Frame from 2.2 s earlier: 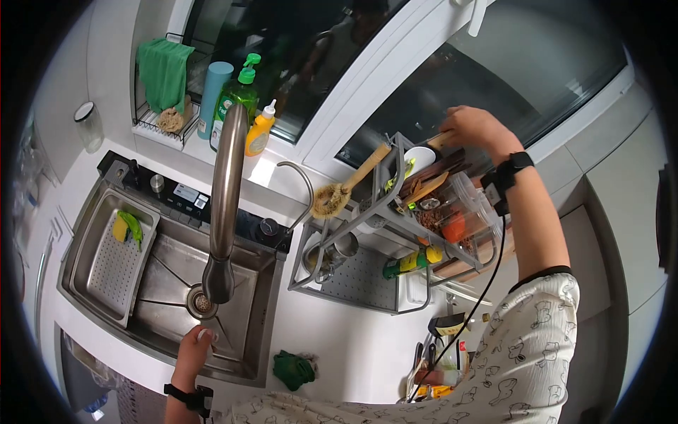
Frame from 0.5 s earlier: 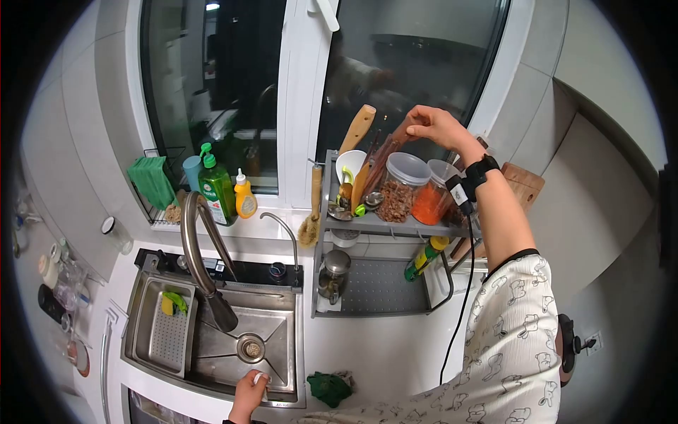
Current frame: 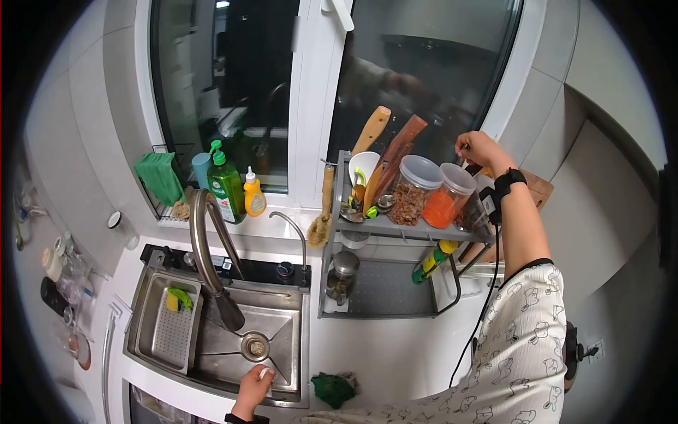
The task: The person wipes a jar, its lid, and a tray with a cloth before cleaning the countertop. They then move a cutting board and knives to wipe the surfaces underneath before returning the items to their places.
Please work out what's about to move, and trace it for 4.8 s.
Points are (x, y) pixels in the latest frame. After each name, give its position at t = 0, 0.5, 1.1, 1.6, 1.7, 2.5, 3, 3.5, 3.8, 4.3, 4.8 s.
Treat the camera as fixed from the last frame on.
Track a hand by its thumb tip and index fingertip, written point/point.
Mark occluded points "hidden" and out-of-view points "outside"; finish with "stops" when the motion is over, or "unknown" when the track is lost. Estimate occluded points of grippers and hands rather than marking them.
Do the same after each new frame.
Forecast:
white wiping cloth: (266, 372) (264, 373) (272, 373) (272, 376) (273, 376) (273, 382) (281, 400) (324, 389) (413, 356) (516, 217) (494, 205)
knife with slim steel handle: (463, 156) (419, 132) (418, 138) stops
knife with dark brown handle: hidden hidden (472, 159) (455, 147) stops
left hand: (270, 371)/(271, 375) (270, 371)/(269, 375) (276, 371)/(276, 375) (279, 375)/(275, 376) (280, 376)/(277, 377) (280, 382)/(275, 381) (289, 405)/(282, 393) (320, 394)/(318, 376) outside (382, 365)/(390, 333) (411, 266)/(419, 239)
right hand: (460, 155)/(460, 152) (416, 137)/(412, 131) (477, 149)/(478, 146) (450, 137)/(453, 129) (431, 131)/(432, 119) (448, 117)/(446, 101) (388, 351)/(383, 346) (328, 397)/(328, 385) (420, 348)/(419, 340) (523, 208)/(523, 202) (496, 214)/(493, 203)

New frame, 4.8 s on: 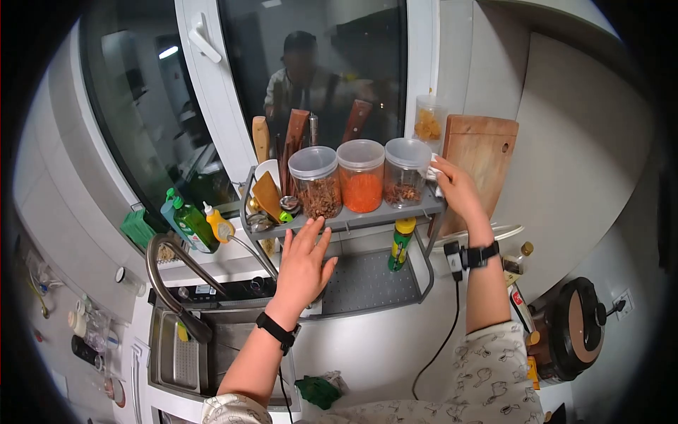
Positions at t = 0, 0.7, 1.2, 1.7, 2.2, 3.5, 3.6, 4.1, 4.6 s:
white wiping cloth: (432, 167) (400, 333) (195, 421) (241, 303) (245, 232) hidden hidden hidden (233, 236)
yellow squeeze bottle: (218, 224) (218, 224) (218, 224) (218, 224) (218, 224) (236, 217) (247, 218) (270, 215) (269, 215)
left hand: (331, 261)/(328, 232) (249, 408)/(241, 389) outside/(213, 421) outside/(187, 422) (181, 412)/(188, 412) (189, 404)/(191, 401) stops
right hand: (437, 177)/(431, 165) (416, 320)/(411, 313) outside/(191, 417) (237, 302)/(241, 293) (244, 230)/(244, 226) (236, 233)/(244, 224) (242, 230)/(251, 222) (270, 235)/(284, 230) (236, 231)/(233, 224)

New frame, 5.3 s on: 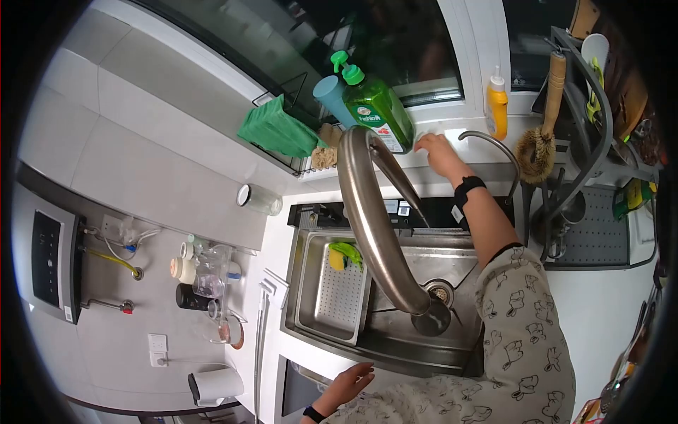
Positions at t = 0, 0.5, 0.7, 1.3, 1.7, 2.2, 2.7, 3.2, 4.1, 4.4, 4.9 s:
white wiping cloth: (421, 142) (421, 145) (421, 146) (373, 165) (419, 158) (405, 291) (359, 232) (323, 186) (371, 345) (429, 356) (391, 315)
white rectangular drip tray: (321, 170) (321, 170) (321, 170) (321, 170) (321, 170) (321, 170) (313, 166) (315, 177) (358, 307) (383, 311) (376, 331)
left hand: (372, 375)/(370, 364) (360, 359)/(359, 347) (357, 349)/(358, 337) (378, 349)/(378, 333) (302, 377)/(298, 370) (281, 385)/(280, 376) (282, 363)/(286, 352) (282, 349)/(284, 339) (335, 326)/(348, 310) (365, 331)/(373, 312) (355, 357)/(369, 327)
right hand: (430, 153)/(415, 152) (445, 141)/(437, 130) (435, 163)/(420, 151) (391, 170)/(371, 165) (431, 170)/(421, 159) (404, 293)/(411, 282) (324, 179)/(327, 174) (330, 193)/(324, 185) (375, 346)/(369, 339) (432, 347)/(436, 341) (389, 316)/(389, 308)

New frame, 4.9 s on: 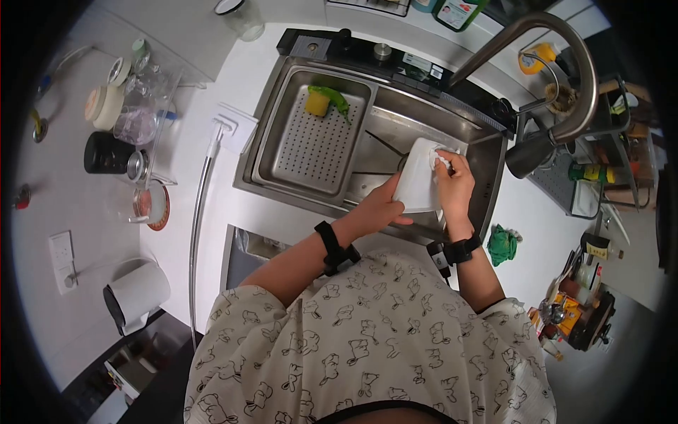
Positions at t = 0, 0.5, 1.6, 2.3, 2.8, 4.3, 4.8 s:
white wiping cloth: (441, 162) (442, 163) (416, 156) (411, 156) (453, 156) (413, 116) (407, 132)
white rectangular drip tray: (426, 176) (437, 187) (443, 182) (447, 185) (428, 174) (389, 173) (450, 176)
left hand: (401, 207)/(410, 172) (408, 217)/(422, 181) (399, 204)/(412, 168) (399, 206)/(412, 171) (389, 203)/(401, 167) (365, 170)/(367, 173) (423, 191)/(425, 180)
right hand: (439, 163)/(440, 154) (445, 173)/(442, 159) (423, 160)/(417, 152) (422, 167)/(414, 151) (462, 167)/(455, 149) (421, 112)/(440, 84) (418, 125)/(443, 96)

